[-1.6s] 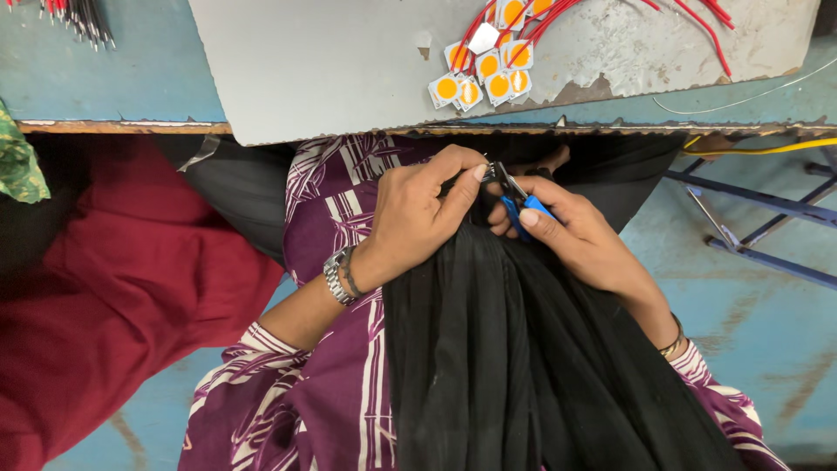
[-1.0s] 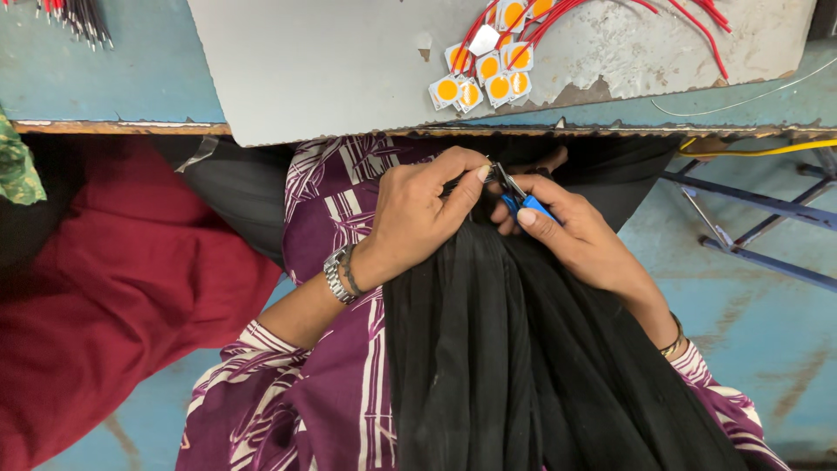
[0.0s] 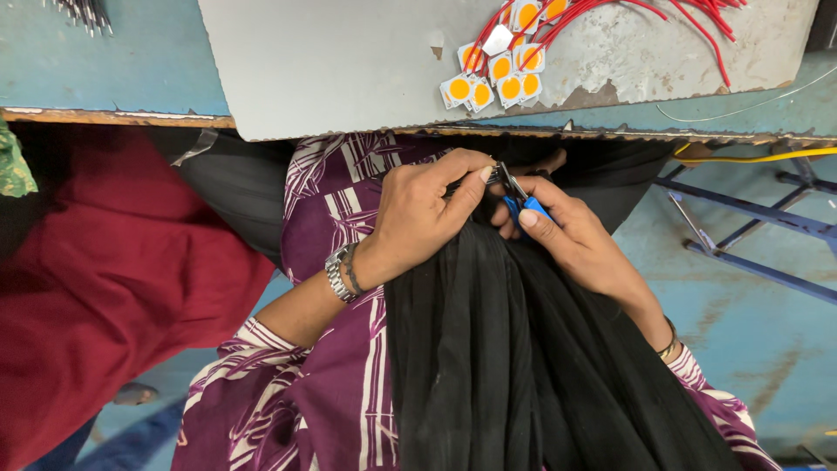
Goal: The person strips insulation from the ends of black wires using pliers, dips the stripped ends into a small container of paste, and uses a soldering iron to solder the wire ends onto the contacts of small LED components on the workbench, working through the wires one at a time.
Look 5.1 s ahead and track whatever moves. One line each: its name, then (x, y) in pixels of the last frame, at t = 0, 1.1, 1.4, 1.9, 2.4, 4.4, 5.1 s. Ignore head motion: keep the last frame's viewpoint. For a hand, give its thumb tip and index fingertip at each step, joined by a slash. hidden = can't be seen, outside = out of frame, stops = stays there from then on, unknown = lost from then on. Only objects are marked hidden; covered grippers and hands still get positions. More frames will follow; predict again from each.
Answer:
bunch of black wires: (489, 175) (294, 40) (424, 34) (685, 99) (726, 158) hidden outside
left hand: (482, 174)/(487, 165) (272, 59)/(330, 67) (404, 36)/(436, 33) (682, 112)/(668, 100) (699, 193)/(708, 167) unknown

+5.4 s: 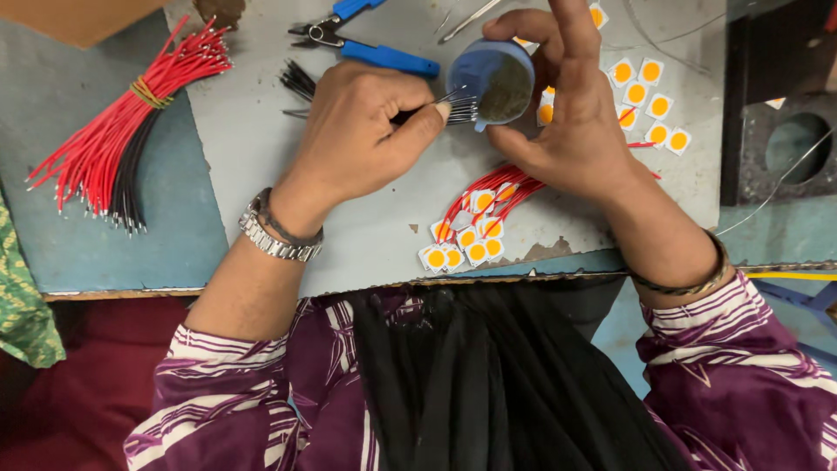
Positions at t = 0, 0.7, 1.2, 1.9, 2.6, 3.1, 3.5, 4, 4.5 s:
bunch of black wires: (379, 105) (375, 116) (379, 118) (384, 121) (391, 124) (392, 130) (390, 131) (390, 124) (391, 123)
small blue paste container: (490, 84) (466, 119) (464, 126) (475, 120) (473, 124) (469, 137) (475, 120) (484, 102) (475, 109)
left hand: (439, 111)/(407, 125) (443, 129)/(413, 138) (444, 130)/(417, 139) (443, 135)/(414, 145) (452, 141)/(422, 150) (452, 145)/(422, 155) (451, 145)/(421, 153) (444, 130)/(426, 131) (429, 121)/(408, 130)
right hand: (493, 116)/outside (480, 150)/(519, 3) (477, 149)/(512, 16) (488, 141)/(534, 16) (489, 145)/(524, 26) (486, 158)/(521, 42) (492, 144)/(540, 27) (492, 133)/(574, 11) (483, 142)/(584, 9)

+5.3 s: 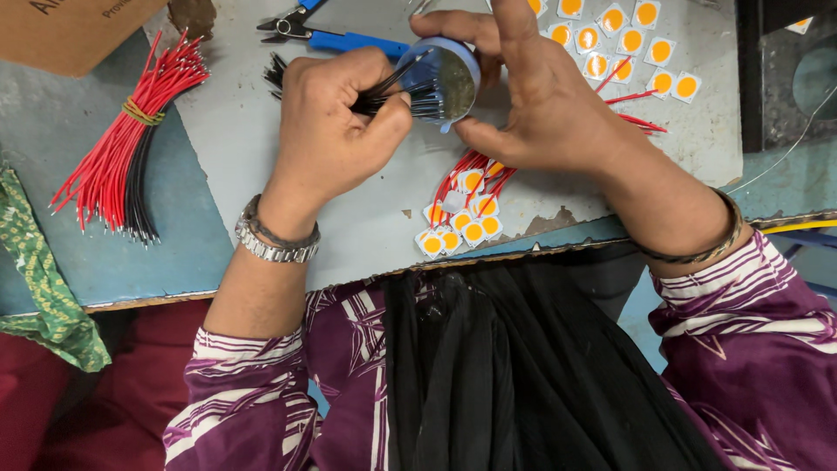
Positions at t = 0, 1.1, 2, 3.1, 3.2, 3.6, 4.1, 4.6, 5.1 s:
small blue paste container: (439, 80) (435, 89) (438, 85) (440, 69) (438, 74) (434, 75) (430, 96) (435, 85) (435, 85)
right hand: (462, 113)/outside (452, 119)/outside (459, 113)/outside (463, 106)/outside (462, 109)/outside (459, 113)/outside (454, 130)/outside (457, 112)/outside (455, 111)/outside

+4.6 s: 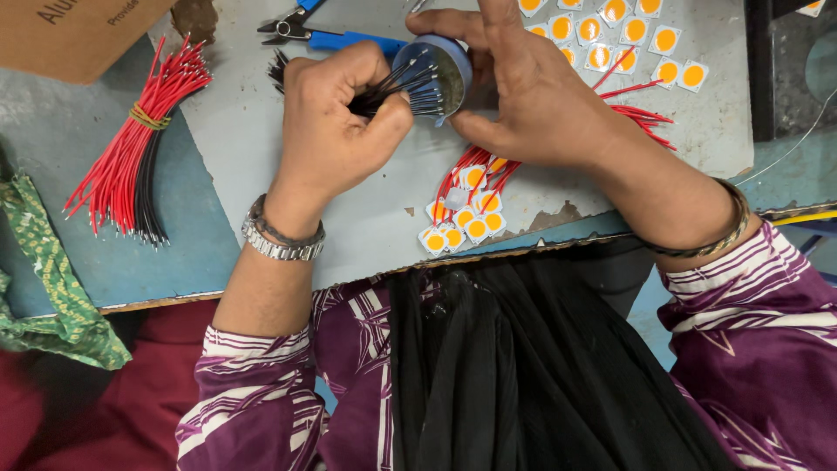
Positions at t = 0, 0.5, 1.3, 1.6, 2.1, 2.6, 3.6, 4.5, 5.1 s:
bunch of black wires: (358, 98) (354, 95) (364, 90) (364, 90) (362, 89) (361, 91) (356, 77) (359, 86) (367, 86)
small blue paste container: (433, 79) (433, 78) (436, 83) (436, 87) (439, 79) (437, 79) (449, 47) (438, 84) (437, 92)
left hand: (396, 93)/(369, 104) (395, 86)/(366, 101) (403, 83)/(377, 89) (404, 83)/(379, 88) (402, 81)/(373, 89) (403, 84)/(374, 89) (404, 62)/(360, 89) (396, 85)/(359, 99) (406, 86)/(374, 98)
right hand: (456, 106)/outside (454, 105)/outside (455, 115)/outside (455, 117)/outside (453, 106)/outside (455, 111)/outside (463, 91)/outside (454, 115)/outside (452, 127)/outside

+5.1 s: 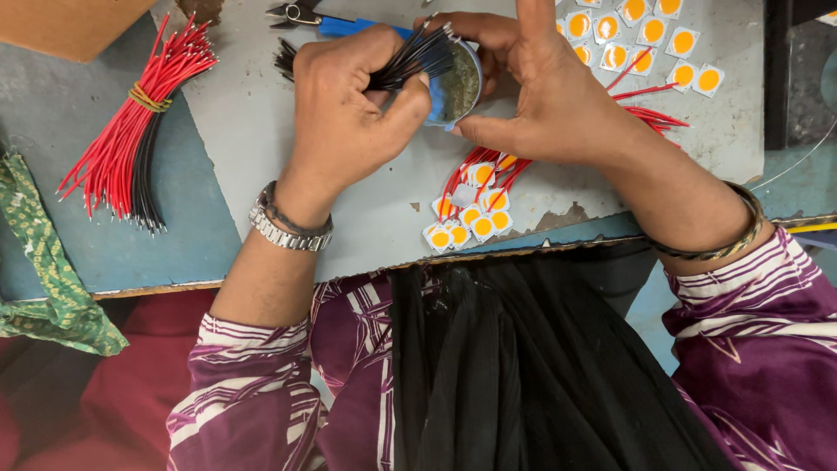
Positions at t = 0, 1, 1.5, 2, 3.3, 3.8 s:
left hand: (415, 76)/(382, 88) (409, 74)/(374, 87) (406, 75)/(364, 90) (401, 67)/(355, 86) (402, 73)/(363, 85) (399, 59)/(360, 77)

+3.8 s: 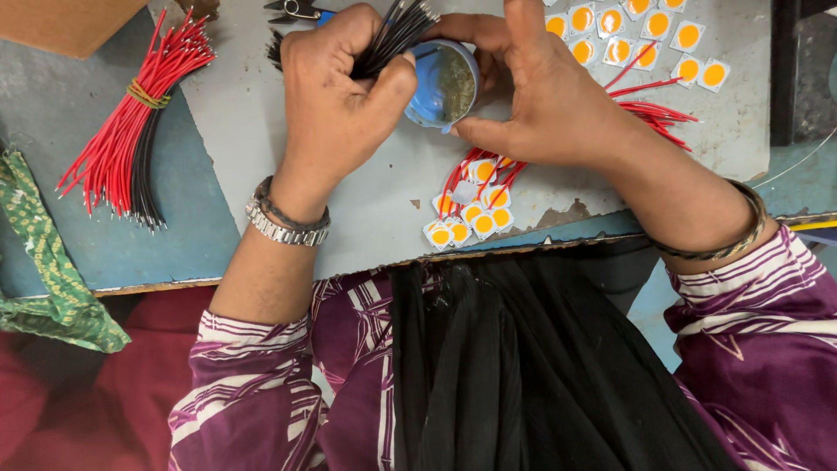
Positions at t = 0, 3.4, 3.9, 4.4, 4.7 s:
bunch of black wires: (361, 63) hidden hidden hidden (340, 274)
white and yellow LED chip: (439, 234) (439, 234) (439, 234) (439, 234) (483, 241)
left hand: (400, 53)/(361, 71) (608, 229)/(609, 227) (623, 235)/(606, 232) (347, 147)/(314, 175) (388, 273)/(378, 264)

